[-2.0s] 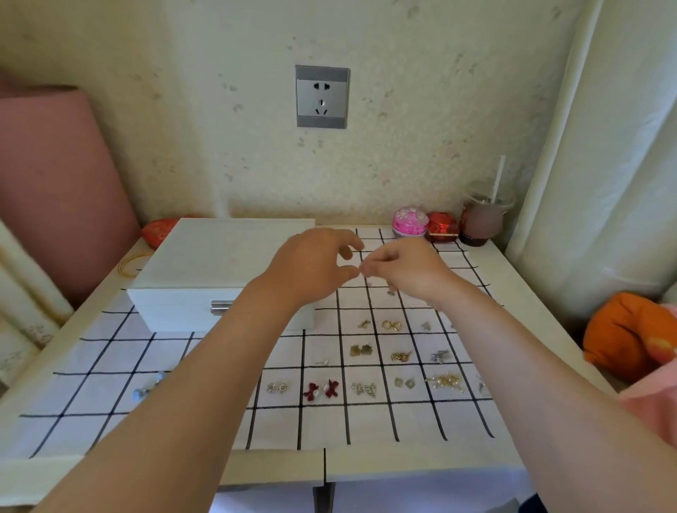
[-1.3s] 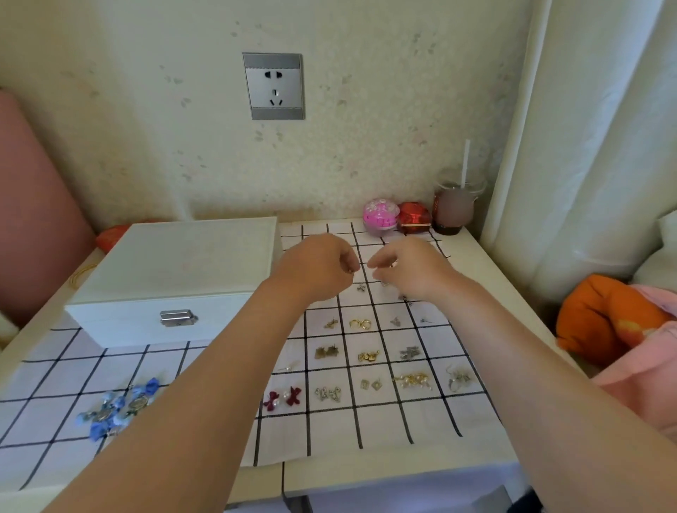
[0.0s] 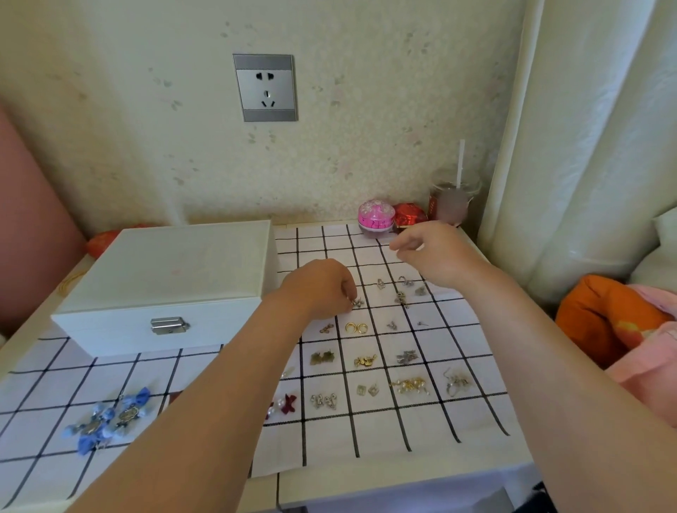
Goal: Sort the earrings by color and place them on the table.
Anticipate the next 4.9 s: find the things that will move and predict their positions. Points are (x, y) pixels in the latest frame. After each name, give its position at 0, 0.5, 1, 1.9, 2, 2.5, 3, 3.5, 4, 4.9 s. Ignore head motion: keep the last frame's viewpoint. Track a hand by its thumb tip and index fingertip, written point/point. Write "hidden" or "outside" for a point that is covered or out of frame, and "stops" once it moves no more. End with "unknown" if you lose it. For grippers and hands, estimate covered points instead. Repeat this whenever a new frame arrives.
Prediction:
small silver drop earring: (381, 283) (381, 283) (389, 260) (382, 286) (388, 289) stops
small silver stud earring: hidden hidden hidden (413, 284) (422, 303) (432, 308) stops
left hand: (350, 304)/(356, 298) (355, 270)/(368, 271) (390, 265)/(389, 260) (382, 275)/(384, 276) (383, 278)/(383, 281) (384, 285)/(373, 283) (384, 285)/(378, 285) (395, 265)/(394, 259) (375, 274)/(383, 273) (370, 254)/(375, 247)
right hand: (398, 250)/(387, 245) (381, 279)/(375, 277) (387, 258)/(387, 264) (413, 288)/(409, 282) (424, 304)/(416, 299) (403, 285)/(390, 283) (398, 277)/(394, 278) (395, 255)/(391, 248) (389, 286)/(381, 276) (393, 266)/(379, 265)

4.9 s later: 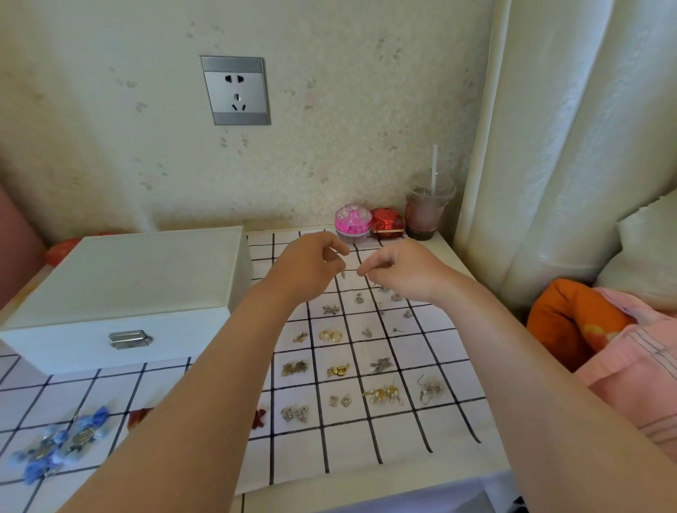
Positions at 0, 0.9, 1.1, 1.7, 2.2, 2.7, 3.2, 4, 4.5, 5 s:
small silver stud earring: (407, 314) (407, 314) (407, 314) (407, 314) (407, 314) (407, 314) (407, 314) (411, 308) (376, 310) (371, 325)
left hand: (344, 260)/(349, 252) (335, 258)/(341, 253) (339, 262)/(344, 258) (364, 307)/(365, 298) (358, 299)/(357, 295) (363, 298)/(362, 295) (385, 321)/(383, 310) (400, 320)/(402, 323) (376, 332)/(369, 317) (362, 301)/(362, 291)
right hand: (368, 272)/(353, 271) (351, 274)/(347, 275) (360, 263)/(350, 262) (378, 304)/(373, 305) (364, 296)/(359, 297) (376, 313)/(376, 313) (415, 301)/(403, 297) (416, 307)/(405, 304) (380, 312)/(373, 306) (381, 300)/(362, 288)

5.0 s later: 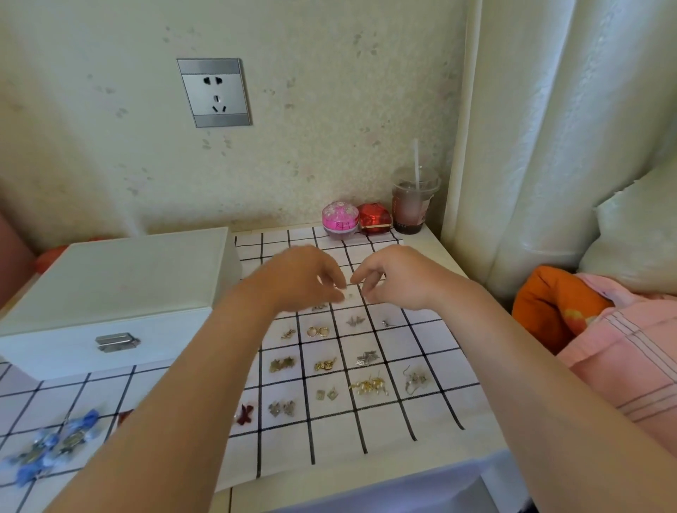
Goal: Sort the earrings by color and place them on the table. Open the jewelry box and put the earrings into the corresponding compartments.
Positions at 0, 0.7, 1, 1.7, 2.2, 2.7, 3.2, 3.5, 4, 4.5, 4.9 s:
white jewelry box: (116, 299) (116, 299) (116, 299) (116, 299) (116, 299) (120, 302) (126, 300) (116, 298) (139, 260) (162, 252) (143, 252)
small pearl earring: hidden (294, 290) (289, 287) (244, 376) (237, 382) stops
left hand: (348, 296)/(347, 287) (267, 271)/(269, 256) (283, 281)/(286, 268) (173, 332)/(168, 290) (106, 305)/(100, 297) (124, 334)/(99, 365) (119, 338)/(98, 368) (119, 324)/(73, 367) (93, 217)/(52, 160) (144, 232)/(117, 185) (90, 269)/(83, 233)
right hand: (367, 294)/(348, 284) (303, 285)/(288, 288) (286, 282)/(287, 287) (238, 368)/(241, 367) (203, 304)/(201, 312) (142, 317)/(132, 279) (136, 320)/(128, 281) (129, 268)/(130, 232) (171, 207)/(146, 156) (183, 220)/(181, 164) (135, 254)/(123, 227)

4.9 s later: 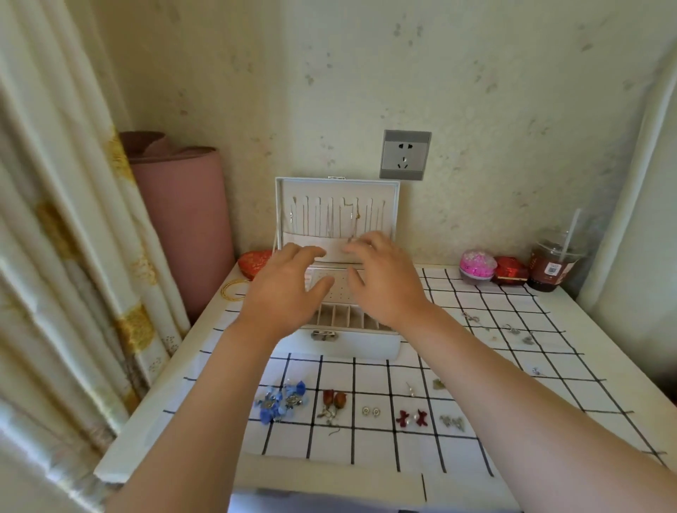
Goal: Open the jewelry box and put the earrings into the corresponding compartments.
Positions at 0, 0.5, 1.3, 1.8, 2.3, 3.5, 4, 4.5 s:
amber drop earrings: (332, 404) (333, 402) (331, 318) (316, 306) (306, 311) (309, 308) (312, 313) (310, 314)
left hand: (330, 276)/(324, 250) (328, 396)/(326, 381) (308, 298)/(305, 284) (288, 288)/(291, 274) (301, 293)/(297, 283) (311, 312)/(309, 307) (304, 313)/(309, 308) (285, 332)/(289, 328)
right hand: (351, 270)/(343, 249) (341, 409)/(327, 392) (329, 326)/(330, 316) (311, 312)/(304, 301) (309, 318)/(298, 302) (311, 281)/(307, 283) (322, 298)/(307, 300) (305, 339)/(286, 342)

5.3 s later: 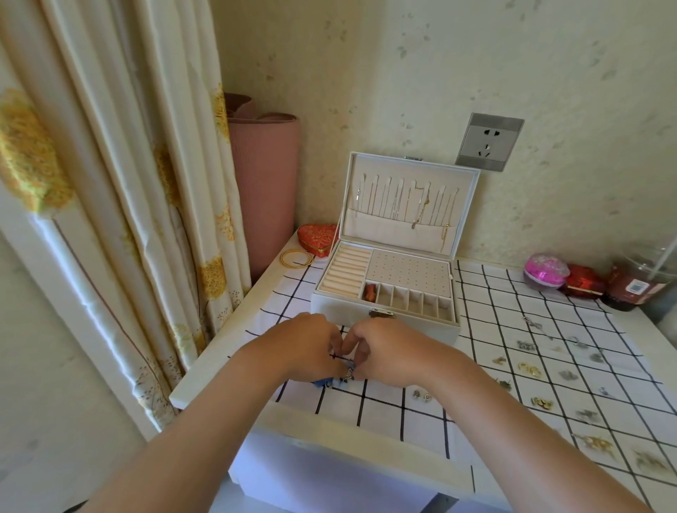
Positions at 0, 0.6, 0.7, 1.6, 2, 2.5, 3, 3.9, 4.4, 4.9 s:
blue flower earring: (347, 369) (357, 373) (357, 361) (386, 274) (383, 286) (386, 291) (386, 295) (382, 292) (380, 270) (384, 268)
left hand: (350, 367)/(346, 351) (362, 372)/(353, 360) (365, 367)/(351, 361) (387, 275)/(387, 271) (375, 282)/(382, 274) (373, 295)/(380, 291) (380, 294)/(383, 286) (386, 296)/(385, 284) (374, 256)/(379, 257) (382, 246)/(377, 245)
right hand: (351, 373)/(341, 352) (362, 372)/(362, 375) (362, 357)/(362, 363) (391, 270)/(384, 264) (386, 283)/(380, 279) (392, 285)/(382, 284) (392, 278)/(383, 282) (385, 293)/(384, 296) (387, 271)/(379, 266) (385, 264)/(382, 262)

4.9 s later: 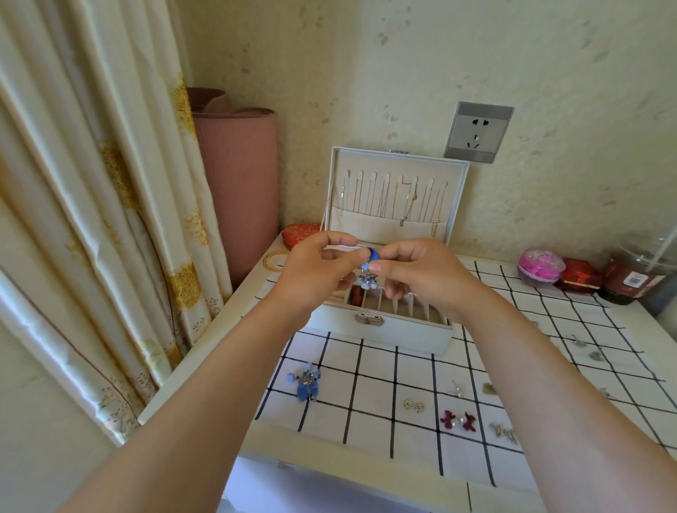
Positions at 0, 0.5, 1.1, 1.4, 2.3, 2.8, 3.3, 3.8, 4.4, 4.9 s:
blue flower earring: (368, 270) (370, 272) (375, 268) (373, 275) (369, 301) stops
blue flower earring: (306, 382) (306, 382) (306, 382) (306, 382) (306, 382) (306, 382) (307, 381) (314, 342) (374, 281) (374, 251)
left hand: (365, 247)/(361, 245) (367, 261)/(368, 263) (378, 268)/(371, 253) (369, 273)/(369, 269) (361, 299)/(370, 292) (331, 298)/(341, 296) (306, 381)/(304, 368) (308, 332)/(313, 318) (372, 280)/(375, 275) (379, 253)/(379, 256)
right hand: (369, 266)/(366, 264) (374, 257)/(368, 255) (381, 273)/(373, 246) (377, 276)/(373, 266) (379, 294)/(362, 297) (387, 287)/(365, 291) (311, 370)/(303, 360) (315, 338)/(316, 342) (372, 261)/(370, 254) (385, 244)/(377, 246)

